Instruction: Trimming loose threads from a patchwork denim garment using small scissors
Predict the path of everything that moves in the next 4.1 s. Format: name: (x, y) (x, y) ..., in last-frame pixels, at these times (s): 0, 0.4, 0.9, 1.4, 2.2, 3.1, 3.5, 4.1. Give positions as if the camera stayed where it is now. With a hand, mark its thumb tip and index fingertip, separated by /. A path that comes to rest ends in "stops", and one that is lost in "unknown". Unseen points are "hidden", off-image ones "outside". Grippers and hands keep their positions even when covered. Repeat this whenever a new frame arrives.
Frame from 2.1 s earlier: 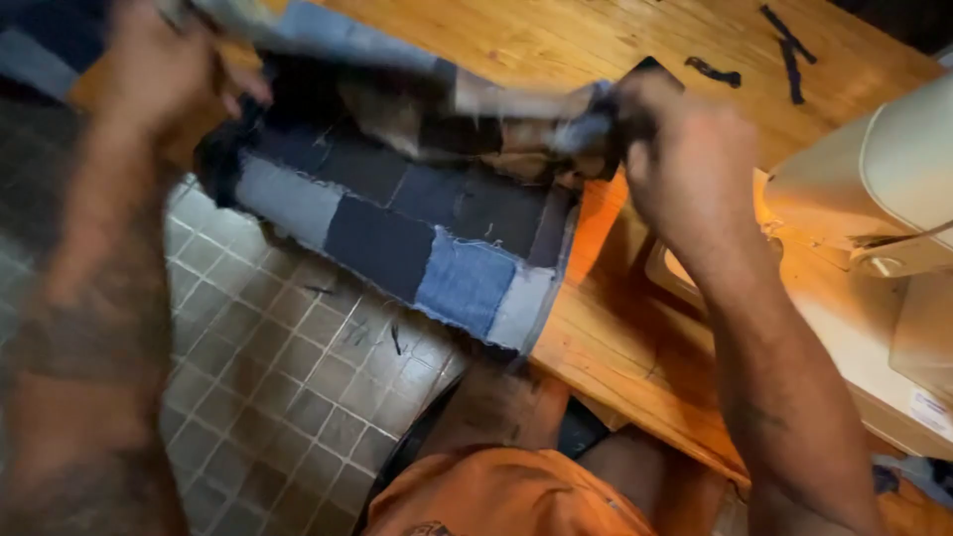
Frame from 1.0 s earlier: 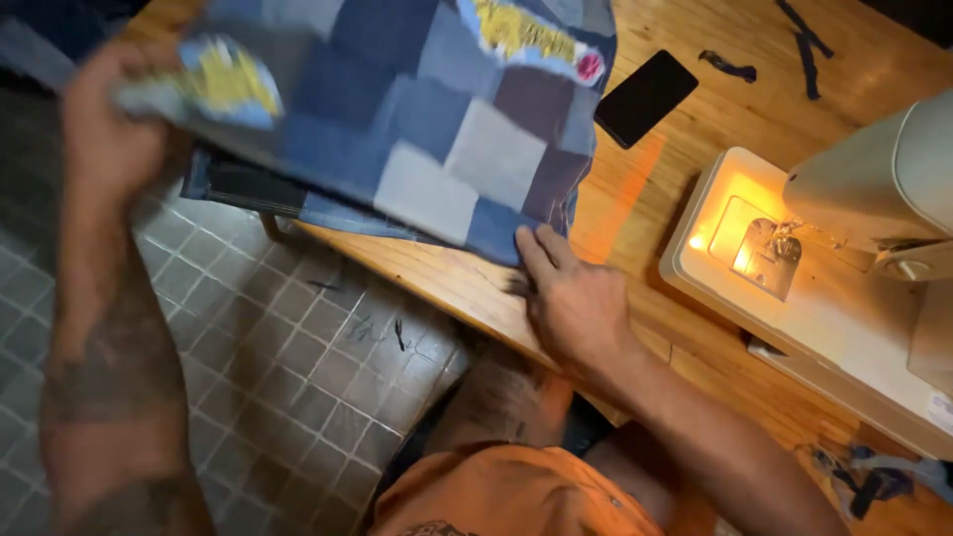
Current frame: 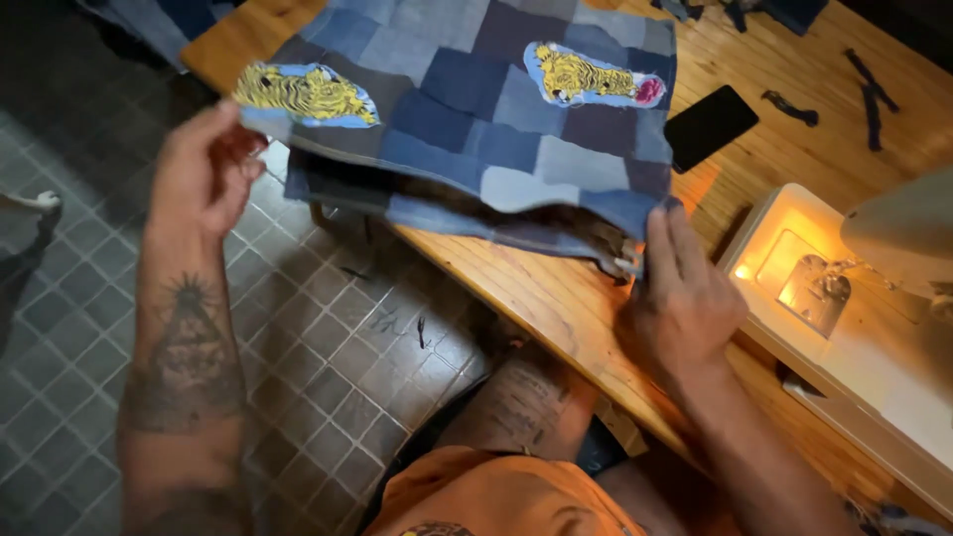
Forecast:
patchwork denim garment: (469, 119) (479, 136) (479, 135) (468, 136) (468, 133) (475, 142) (485, 168) (495, 169)
blue thread snips: (625, 266) (620, 295) (616, 302) (670, 296) (637, 308) (660, 327) (664, 396) (738, 391)
left hand: (236, 102)/(241, 116) (292, 196)/(294, 201) (286, 205)/(291, 200) (281, 208)/(290, 204) (273, 205)/(273, 203) (548, 290)/(556, 255) (589, 376)/(584, 346) (564, 269)/(568, 269)
right hand: (656, 261)/(654, 215) (632, 297)/(633, 254) (638, 304)/(632, 264) (654, 278)/(662, 245) (646, 307)/(631, 264) (636, 312)/(632, 325) (630, 372)/(637, 387) (712, 389)/(733, 377)

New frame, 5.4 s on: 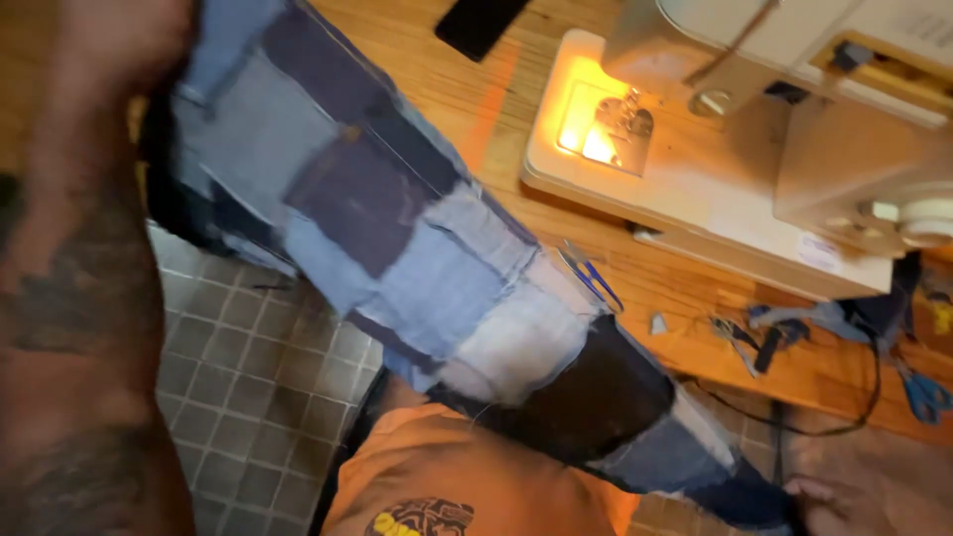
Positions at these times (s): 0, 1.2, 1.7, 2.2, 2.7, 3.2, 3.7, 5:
patchwork denim garment: (417, 268) (515, 373) (524, 374) (516, 362) (505, 367) (496, 346) (492, 337) (548, 389)
left hand: outside (559, 291)/(567, 289) (558, 287)/(563, 292) (538, 301)/(546, 282) (531, 270)/(538, 268) (489, 243)/(486, 217) (487, 186)/(482, 170) (569, 335)/(568, 341)
right hand: (808, 486)/(784, 491) (558, 302)/(576, 295) (592, 296)/(585, 292) (562, 312)/(572, 296) (546, 318)/(545, 301) (532, 358)/(545, 335) (557, 379)/(538, 361) (583, 326)/(578, 330)

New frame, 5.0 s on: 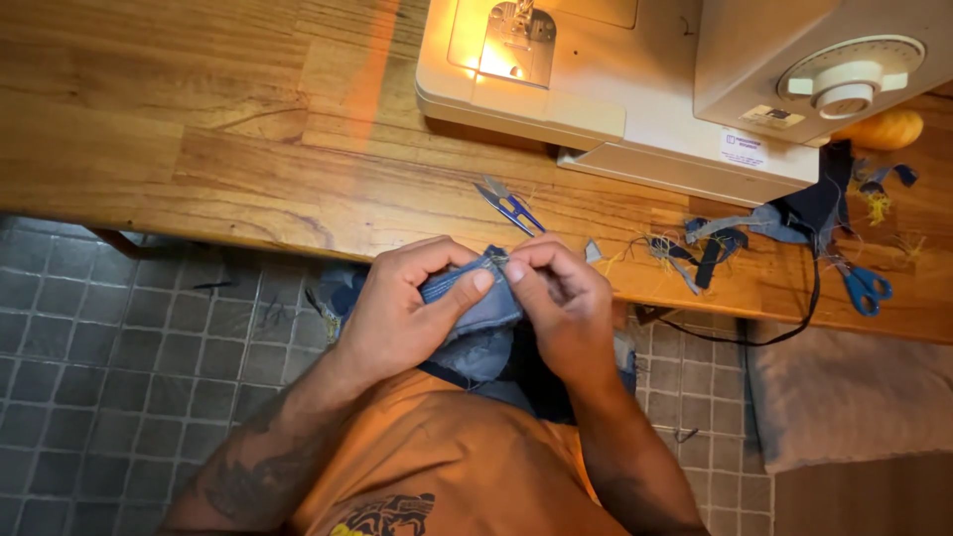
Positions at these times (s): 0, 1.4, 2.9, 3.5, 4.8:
patchwork denim garment: (476, 335) (465, 320) (478, 332) (474, 334) (488, 318)
blue thread snips: (511, 207) (542, 313) (558, 278) (547, 262) (508, 310)
left hand: (488, 272)/(490, 280) (472, 277)/(470, 278) (486, 291)/(481, 298) (497, 302)/(478, 311) (482, 281)/(480, 276)
right hand: (510, 264)/(505, 268) (538, 341)/(547, 284) (510, 286)/(515, 291) (506, 285)/(510, 300) (498, 325)/(508, 361)

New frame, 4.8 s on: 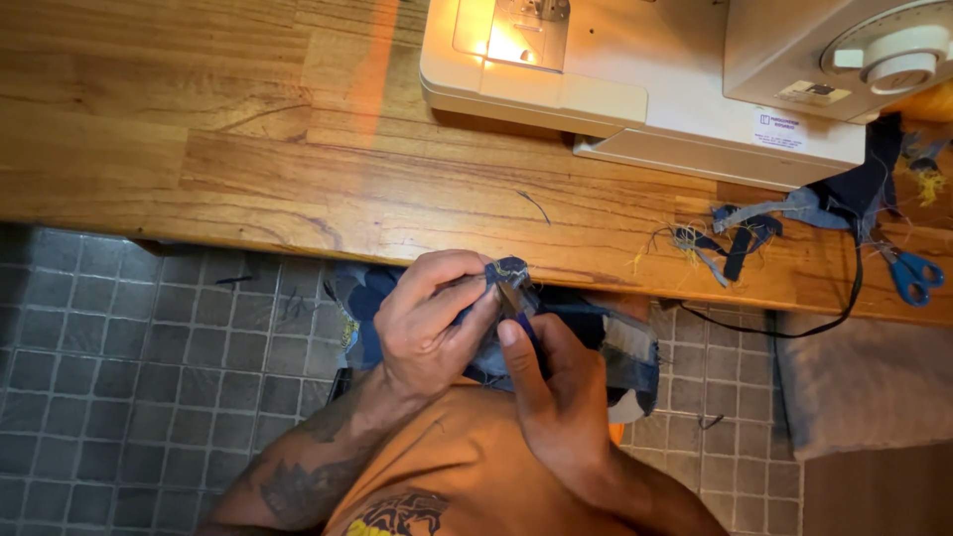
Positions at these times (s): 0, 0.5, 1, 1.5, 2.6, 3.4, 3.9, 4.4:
patchwork denim garment: (499, 325) (499, 325) (490, 328) (497, 336) (463, 325) (460, 327) (473, 340) (474, 339)
blue thread snips: (520, 316) (520, 316) (575, 285) (563, 244) (479, 336) (513, 309) (532, 294) (542, 282)
left hand: (492, 286)/(489, 281) (495, 284)/(489, 283) (487, 266)/(479, 275) (499, 293)/(501, 292) (423, 300)/(413, 311) (433, 300)/(420, 312) (468, 311)/(455, 311) (493, 330)/(470, 346)
right hand: (510, 330)/(522, 366) (512, 323)/(519, 363) (549, 290)/(535, 269) (526, 255)/(531, 263) (495, 345)/(474, 363) (521, 328)/(492, 365) (487, 303)/(495, 298) (505, 303)/(530, 329)

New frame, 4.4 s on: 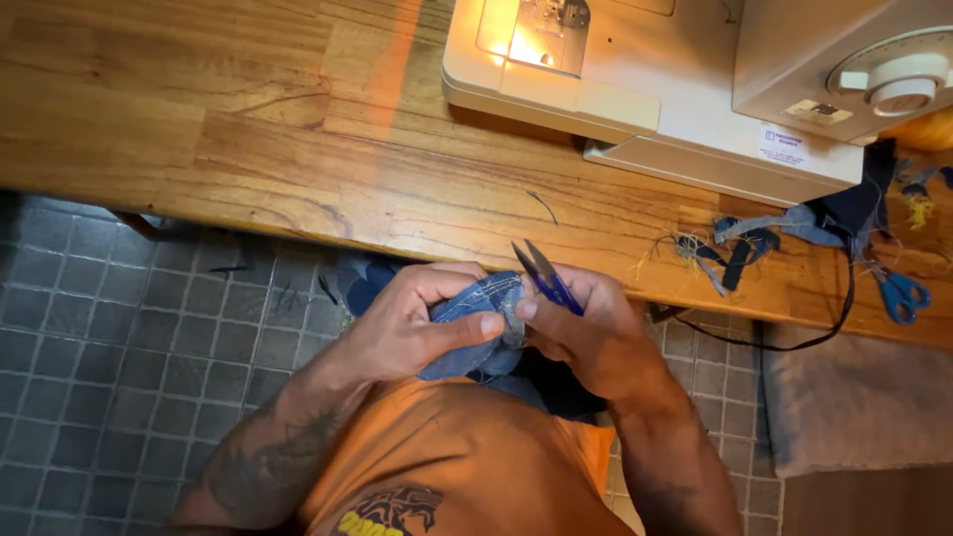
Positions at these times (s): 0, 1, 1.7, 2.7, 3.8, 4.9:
patchwork denim garment: (479, 331) (526, 348) (568, 218) (575, 364) (576, 354) (556, 341)
blue thread snips: (548, 278) hidden (618, 257) (622, 357) (570, 420) (572, 377)
left hand: (500, 323)/(475, 337) (457, 377)/(447, 357) (498, 340)/(499, 325) (502, 391)/(496, 352) (539, 400)/(531, 391) (542, 391)/(529, 381)
right hand: (511, 298)/(535, 324) (627, 359)/(614, 326) (610, 224)/(593, 184) (624, 373)/(580, 357) (551, 421)/(585, 405) (542, 384)/(561, 372)

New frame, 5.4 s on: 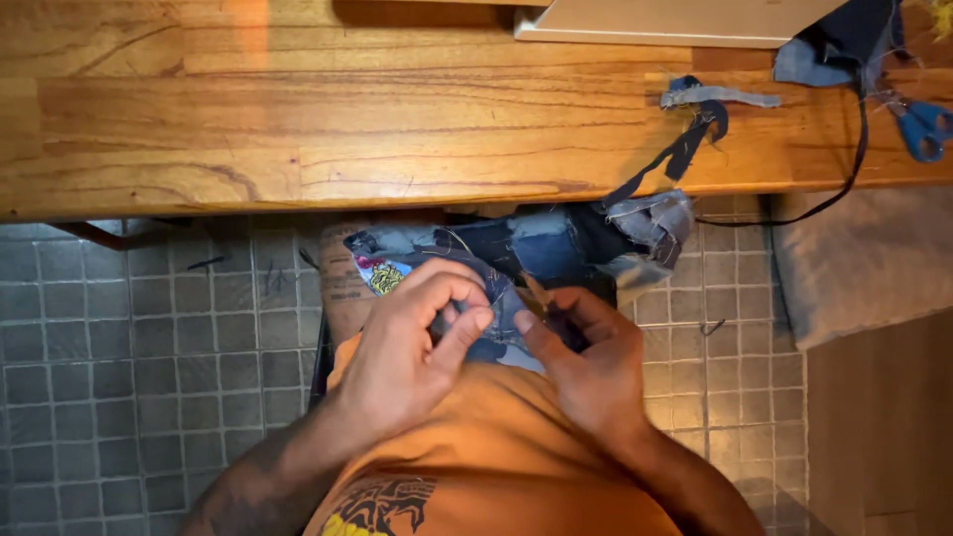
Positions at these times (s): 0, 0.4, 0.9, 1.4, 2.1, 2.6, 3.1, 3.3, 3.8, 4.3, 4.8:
blue thread snips: (546, 307) (552, 295) (560, 292) (551, 281) (561, 325) (569, 329) (555, 289) (548, 301) (530, 335) (513, 331) (510, 316)
left hand: (487, 306)/(484, 308) (487, 300)/(491, 297) (479, 293)/(494, 303) (545, 372)/(532, 337) (473, 308)/(474, 312) (498, 340)/(488, 329) (496, 329)/(491, 320) (480, 318)/(475, 309) (455, 286)/(454, 292) (468, 291)/(462, 299) (473, 294)/(469, 297)
right hand: (519, 316)/(540, 311) (526, 302)/(531, 304) (532, 284)/(524, 289) (533, 292)/(526, 299) (536, 306)/(538, 312) (526, 312)/(532, 309) (522, 303)/(524, 309) (549, 323)/(542, 286) (513, 349)/(526, 307) (505, 338)/(521, 307) (502, 342)/(527, 306)

